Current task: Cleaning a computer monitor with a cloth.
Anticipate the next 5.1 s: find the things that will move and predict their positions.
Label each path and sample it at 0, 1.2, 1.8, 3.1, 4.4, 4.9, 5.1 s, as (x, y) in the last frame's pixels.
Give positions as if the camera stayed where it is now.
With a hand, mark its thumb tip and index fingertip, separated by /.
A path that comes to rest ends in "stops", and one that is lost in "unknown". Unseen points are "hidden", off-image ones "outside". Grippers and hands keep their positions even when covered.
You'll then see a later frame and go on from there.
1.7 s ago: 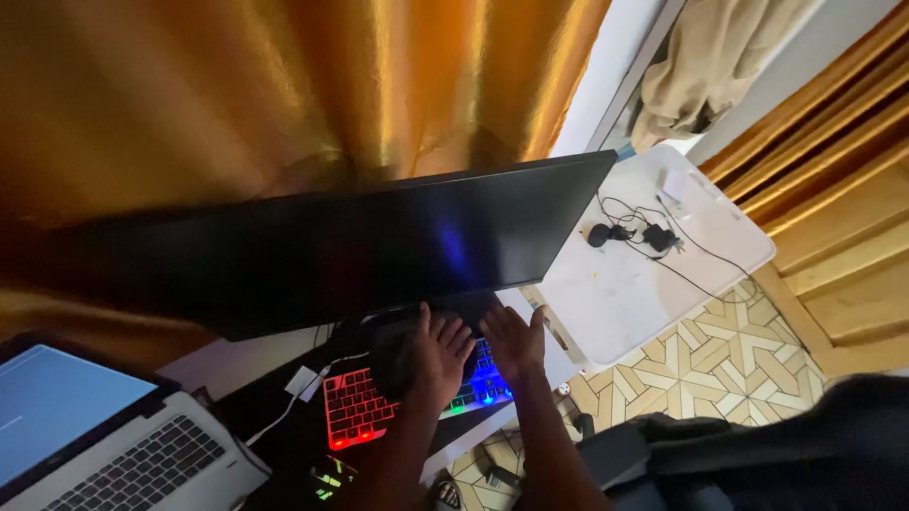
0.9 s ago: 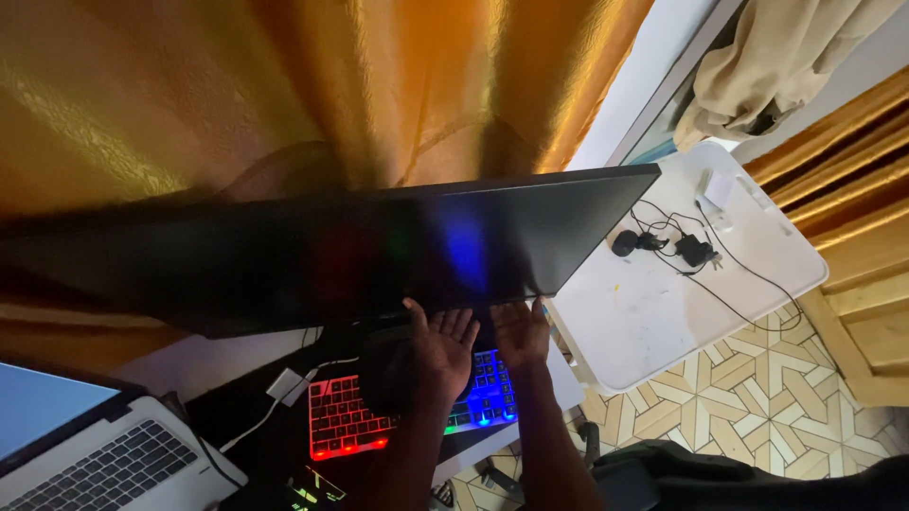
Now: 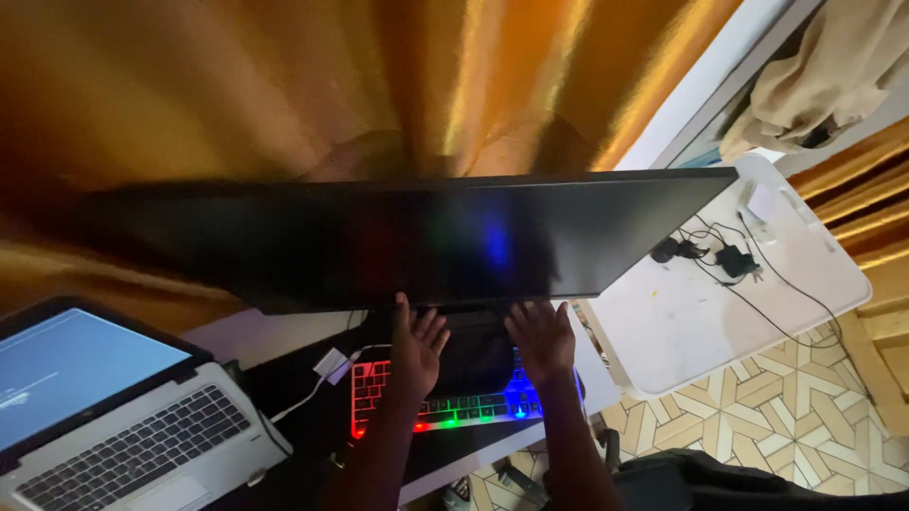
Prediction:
black and camouflage cleaning cloth pad: (466, 358) (412, 401) outside outside outside outside outside
left hand: (399, 305)/(411, 308) (394, 332)/(397, 323) (334, 390)/(351, 356) (360, 355)/(355, 341) outside/(261, 467) outside/(292, 476) (269, 499)/(312, 445)
right hand: (565, 305)/(539, 297) (501, 413)/(501, 390) (374, 492)/(383, 457) (388, 417)/(421, 390) outside/(288, 499) outside outside/(293, 491)

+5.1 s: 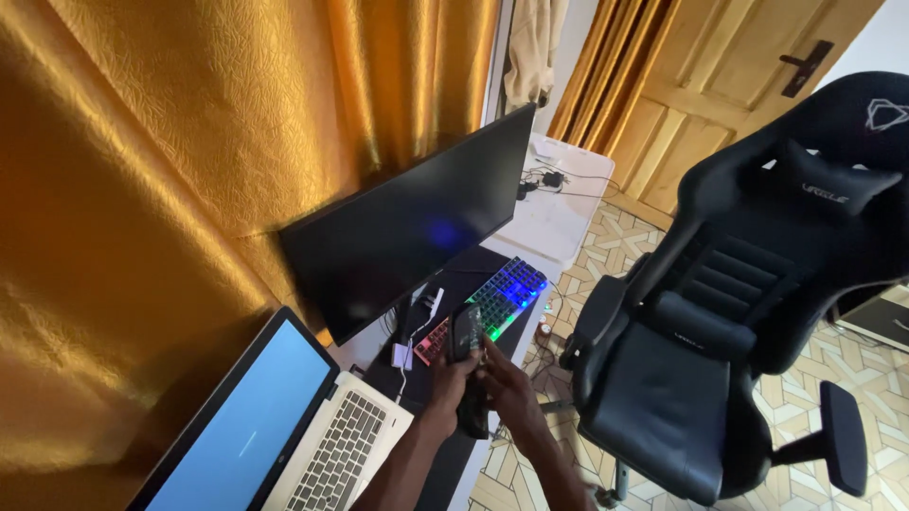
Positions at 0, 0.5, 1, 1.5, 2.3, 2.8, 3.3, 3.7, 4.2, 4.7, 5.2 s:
black and camouflage cleaning cloth pad: (470, 369) (479, 306) (489, 275) (482, 266) (483, 263) (484, 251) (488, 226) (485, 236) (481, 255) stops
left hand: (478, 352)/(468, 338) (478, 288)/(473, 293) (492, 265)/(468, 271) (488, 266)/(477, 272) (489, 262)/(481, 261) (479, 260)/(466, 243) (489, 241)/(470, 221) (487, 250)/(467, 231) (482, 268)/(464, 252) stops
right hand: (482, 371)/(486, 335) (509, 290)/(486, 297) (518, 240)/(493, 251) (503, 231)/(483, 236) (493, 235)/(480, 233) (498, 231)/(484, 232) (500, 232)/(483, 229) (501, 234)/(484, 230) (497, 240)/(487, 242) (496, 239)/(489, 241) (500, 238)/(493, 237)

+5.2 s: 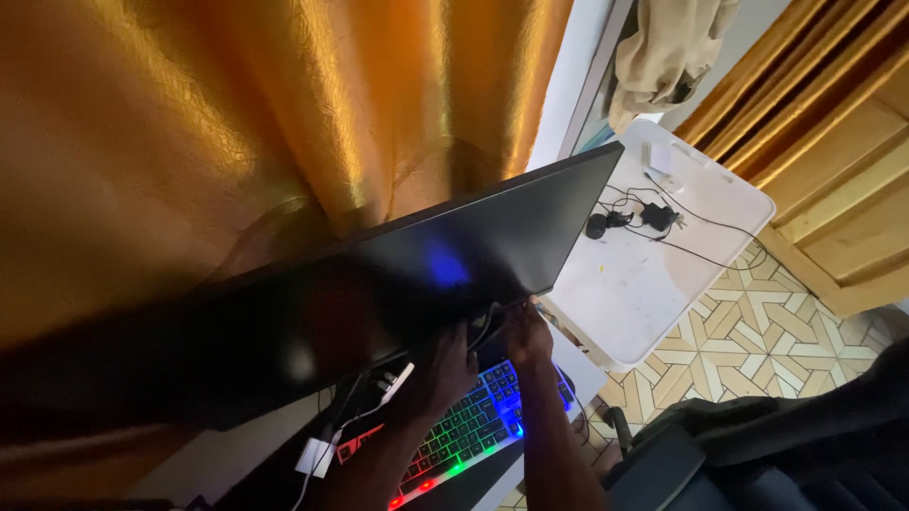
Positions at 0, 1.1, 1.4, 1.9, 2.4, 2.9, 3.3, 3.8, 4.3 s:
black and camouflage cleaning cloth pad: (484, 334) (497, 310) (465, 324) (419, 405) outside outside (538, 506) (510, 497) (397, 505)
left hand: (473, 356)/(462, 320) (495, 317)/(481, 318) (473, 332)/(453, 339) (390, 373)/(386, 392) outside/(333, 465) outside/(349, 494) (313, 461)/(323, 464) (289, 436)/(289, 439) (184, 490)/(176, 461)
right hand: (534, 299)/(524, 294) (508, 314)/(514, 309) (489, 323)/(471, 336) (437, 415)/(460, 394) outside outside outside/(561, 501) (527, 495)/(534, 477) (424, 505)/(416, 501)

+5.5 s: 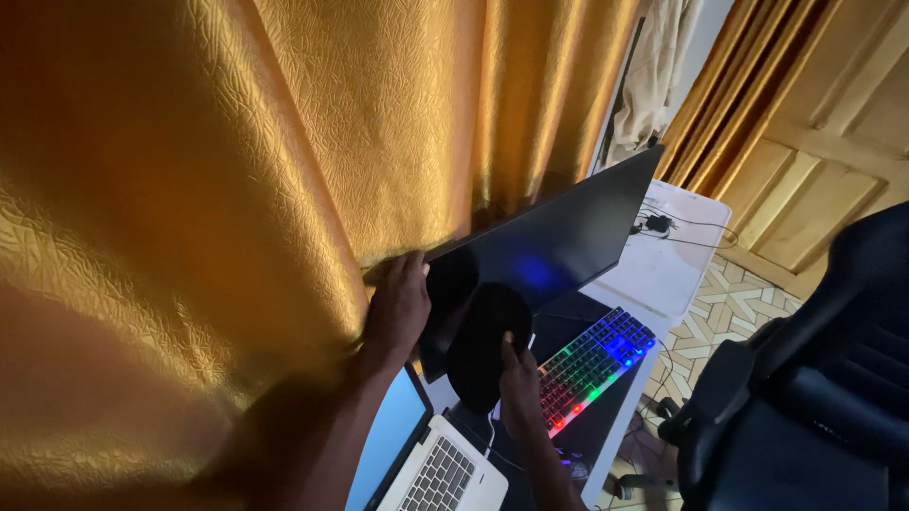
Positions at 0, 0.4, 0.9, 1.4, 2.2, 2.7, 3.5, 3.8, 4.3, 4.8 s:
black and camouflage cleaning cloth pad: (487, 346) (518, 369) (535, 387) (535, 387) (535, 387) (535, 387) (535, 387) (533, 387) (570, 349) (606, 361)
left hand: (426, 270)/(422, 253) (462, 254)/(446, 238) (529, 237)/(512, 198) (574, 231)/(572, 197) (571, 295)/(572, 270) (560, 310)/(562, 289) (543, 349)/(544, 336) (536, 350)/(542, 340) (541, 311)/(538, 307) (561, 343)/(536, 320)
right hand: (510, 339)/(492, 350) (543, 349)/(540, 350) (574, 324)/(568, 325) (586, 277)/(572, 272) (582, 276)/(568, 270) (588, 277)/(580, 276) (586, 273)/(579, 272) (598, 268)/(583, 266) (585, 307)/(579, 314) (622, 345)/(618, 347)

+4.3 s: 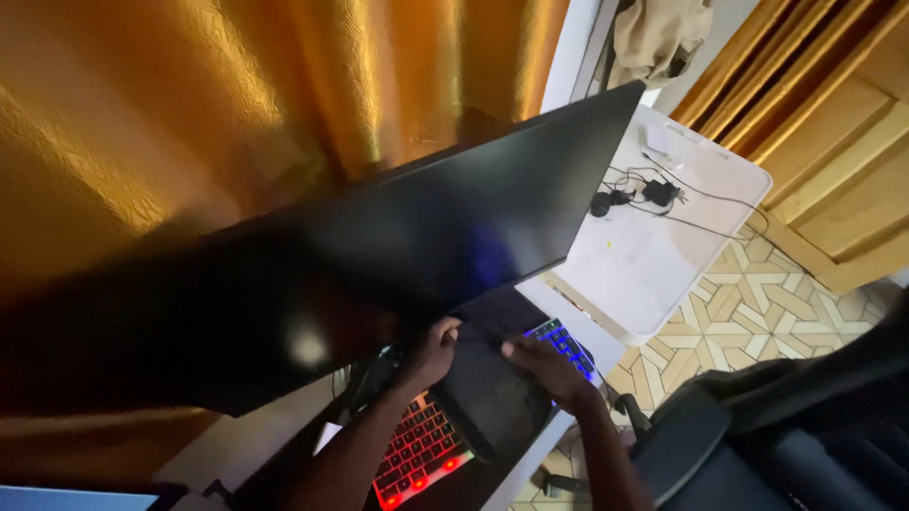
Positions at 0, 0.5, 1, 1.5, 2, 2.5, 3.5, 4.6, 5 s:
black and camouflage cleaning cloth pad: (487, 390) (541, 405) (556, 390) (501, 341) (413, 357) (314, 397) (187, 362) (459, 348) (536, 341)
left hand: (455, 334)/(458, 324) (472, 385)/(450, 342) (464, 390)/(444, 339) (317, 371)/(299, 329) (25, 340)/(22, 292) (49, 321)/(88, 285) (48, 312)/(95, 319) (280, 267)/(226, 217) (391, 254)/(353, 165)
right hand: (510, 346)/(506, 347) (560, 397)/(559, 394) (578, 394)/(572, 389) (539, 381)/(527, 326) (428, 352)/(438, 344) (304, 391)/(310, 368) (146, 419)/(114, 340) (462, 330)/(470, 300) (549, 312)/(538, 294)

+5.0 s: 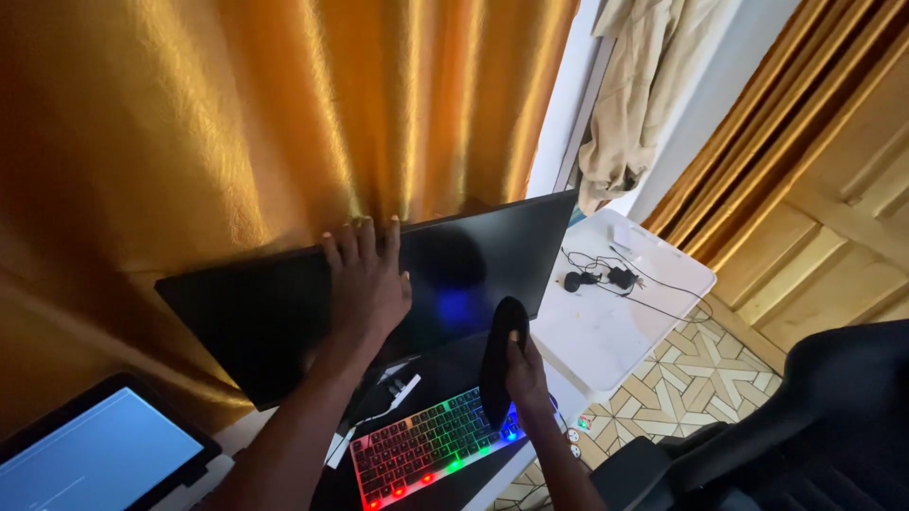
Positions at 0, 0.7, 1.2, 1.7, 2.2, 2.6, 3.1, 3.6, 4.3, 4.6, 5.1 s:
black and camouflage cleaning cloth pad: (503, 362) (480, 347) (474, 355) (517, 336) (512, 345) (492, 348) (464, 358) (478, 348) (456, 391) (460, 394) (485, 373)
left hand: (405, 276)/(389, 217) (428, 282)/(411, 218) (459, 281)/(447, 223) (533, 331)/(500, 275) (491, 357)/(493, 342) (482, 388)/(471, 368) (456, 392)/(436, 374) (484, 387)/(470, 369) (486, 432)/(466, 423) (477, 426)/(474, 428) (491, 387)/(464, 394)
right hand: (512, 336)/(506, 327) (505, 314)/(499, 318) (512, 318)/(482, 324) (540, 304)/(507, 313) (569, 311)/(541, 328) (556, 320)/(531, 336) (544, 313)/(505, 317) (551, 312)/(511, 320) (570, 295)/(521, 317) (566, 292)/(526, 313) (557, 299)/(529, 312)

